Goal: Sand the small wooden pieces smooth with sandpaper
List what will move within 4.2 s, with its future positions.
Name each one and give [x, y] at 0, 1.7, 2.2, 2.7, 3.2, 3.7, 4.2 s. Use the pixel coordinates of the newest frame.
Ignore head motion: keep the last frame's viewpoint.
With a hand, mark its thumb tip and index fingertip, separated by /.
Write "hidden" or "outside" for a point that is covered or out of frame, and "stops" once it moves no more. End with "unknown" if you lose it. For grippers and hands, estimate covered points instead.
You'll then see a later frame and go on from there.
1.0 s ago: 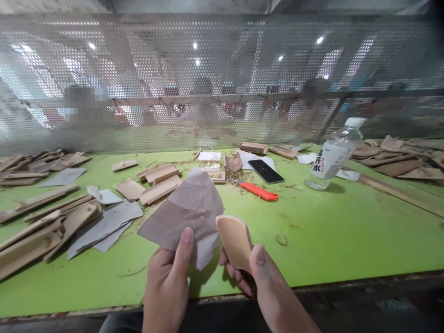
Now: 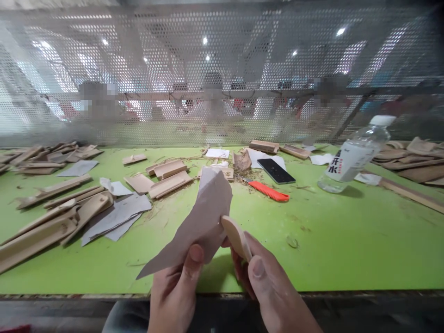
grey sandpaper sheet: hidden hidden [233, 237] [219, 227] [203, 232] [212, 233] [241, 233]
curved bamboo piece: [237, 239] [247, 239] [260, 229] [250, 234] [243, 233] [251, 228] hidden
right hand: [246, 253]/[218, 244] [236, 240]/[230, 246] [241, 230]/[236, 239] [236, 237]/[232, 246] [235, 237]/[231, 247] [239, 232]/[234, 237] [244, 234]/[236, 242]

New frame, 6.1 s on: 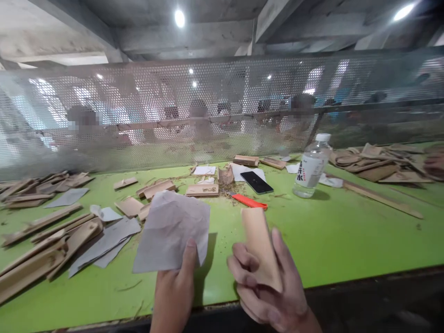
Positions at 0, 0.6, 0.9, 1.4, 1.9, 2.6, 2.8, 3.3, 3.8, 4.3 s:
grey sandpaper sheet: [172, 230] [164, 233] [164, 234] [197, 237] stops
curved bamboo piece: [261, 247] [240, 263] [240, 265] [247, 245] [234, 254] [217, 238] [216, 237] [221, 237] [224, 226] [229, 235]
left hand: [192, 246]/[193, 239] [185, 243]/[185, 247] [186, 248]/[185, 245] [197, 247]/[178, 220] [208, 254]/[210, 247] [208, 260]/[200, 234] stops
right hand: [267, 230]/[260, 269] [231, 303]/[222, 281] [226, 303]/[220, 283] [252, 232]/[227, 243] [245, 255]/[217, 256] [215, 245]/[215, 227] [217, 246]/[216, 228] [222, 249]/[221, 230] [223, 219]/[221, 239] [222, 223]/[222, 251]

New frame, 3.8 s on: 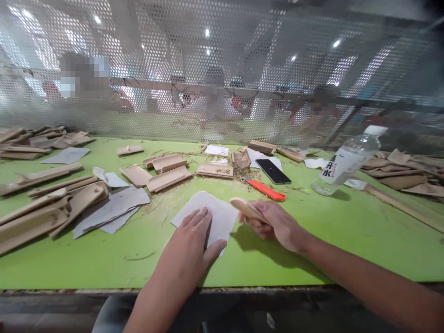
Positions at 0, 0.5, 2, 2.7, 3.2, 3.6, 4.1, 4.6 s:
grey sandpaper sheet: [207, 216] [207, 216] [207, 216] [207, 220] [206, 210] [212, 184] [220, 224] [223, 237]
curved bamboo piece: [249, 211] [256, 221] [237, 213] [293, 237] [280, 238] [277, 235] [263, 231] [233, 211]
left hand: [223, 242]/[214, 214] [222, 240]/[213, 214] [223, 241]/[214, 214] [198, 209]/[179, 204] [195, 203]/[185, 210] [208, 191]/[204, 193] [208, 224]/[188, 193] [208, 245]/[221, 221]
right hand: [251, 203]/[241, 223] [250, 207]/[244, 236] [232, 221]/[244, 212] [281, 224]/[272, 251] [275, 225]/[260, 252] [281, 219]/[260, 248] [253, 229]/[249, 217] [232, 218]/[233, 202]

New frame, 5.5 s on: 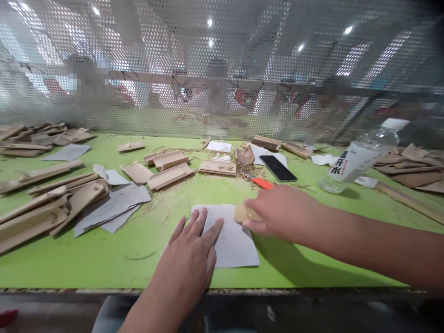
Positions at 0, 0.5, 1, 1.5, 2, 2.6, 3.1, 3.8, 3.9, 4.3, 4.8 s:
grey sandpaper sheet: [224, 237] [224, 237] [224, 237] [224, 237] [224, 237] [215, 238] [212, 229] [214, 233] [214, 234] [210, 230] [274, 216]
curved bamboo piece: [245, 214] [277, 234] [270, 241] [270, 242] [277, 257] [275, 253] [267, 224] [224, 207] [222, 207] [269, 214] [293, 244]
left hand: [206, 244]/[221, 220] [206, 245]/[220, 223] [206, 244]/[220, 221] [208, 240]/[220, 224] [216, 225]/[213, 201] [212, 234]/[212, 207] [216, 227]/[203, 199] unknown
right hand: [247, 219]/[255, 213] [279, 211]/[256, 248] [266, 217]/[254, 260] [267, 219]/[252, 261] [281, 229]/[268, 267] [282, 229]/[279, 262] [268, 217]/[273, 239] [227, 204]/[232, 208] [230, 203]/[233, 208] [260, 201]/[265, 220] [291, 216]/[278, 251]

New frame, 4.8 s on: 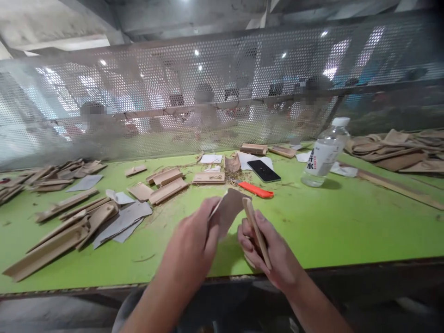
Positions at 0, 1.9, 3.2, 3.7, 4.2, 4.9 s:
grey sandpaper sheet: [228, 210] [255, 206] hidden hidden [205, 209] [207, 209]
curved bamboo piece: [257, 232] hidden [262, 235] [251, 241] [253, 236] [244, 229]
left hand: [215, 217]/[224, 206] [241, 226]/[242, 208] unknown
right hand: [251, 210]/[249, 240] [237, 221]/[240, 234] [247, 254]/[249, 248] [246, 238]/[227, 244] [254, 219]/[236, 230] [243, 217]/[243, 229]

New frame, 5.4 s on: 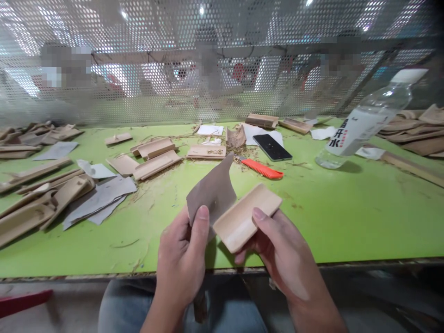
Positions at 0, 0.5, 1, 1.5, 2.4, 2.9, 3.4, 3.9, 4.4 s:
grey sandpaper sheet: [212, 195] [222, 195] [220, 192] [226, 200] [199, 199] [216, 197] [227, 184] [206, 189] [218, 236]
curved bamboo piece: [247, 217] [249, 215] [248, 216] [263, 233] [258, 230] [255, 228] [253, 237] [250, 238] [256, 233]
left hand: [206, 209]/[212, 231] [216, 217]/[226, 219] [209, 214]/[212, 235] [215, 210]/[216, 232] [190, 215]/[193, 231] [247, 280]/[234, 237] [234, 206]/[235, 211] [228, 206]/[229, 211] [230, 248]/[227, 245]
right hand: [249, 208]/[241, 214] [265, 202]/[248, 210] [290, 196]/[245, 199] [264, 229]/[253, 219] [277, 202]/[251, 197] [269, 196]/[252, 192] [264, 200]/[248, 197] [257, 199]/[240, 210] [268, 193]/[250, 213]

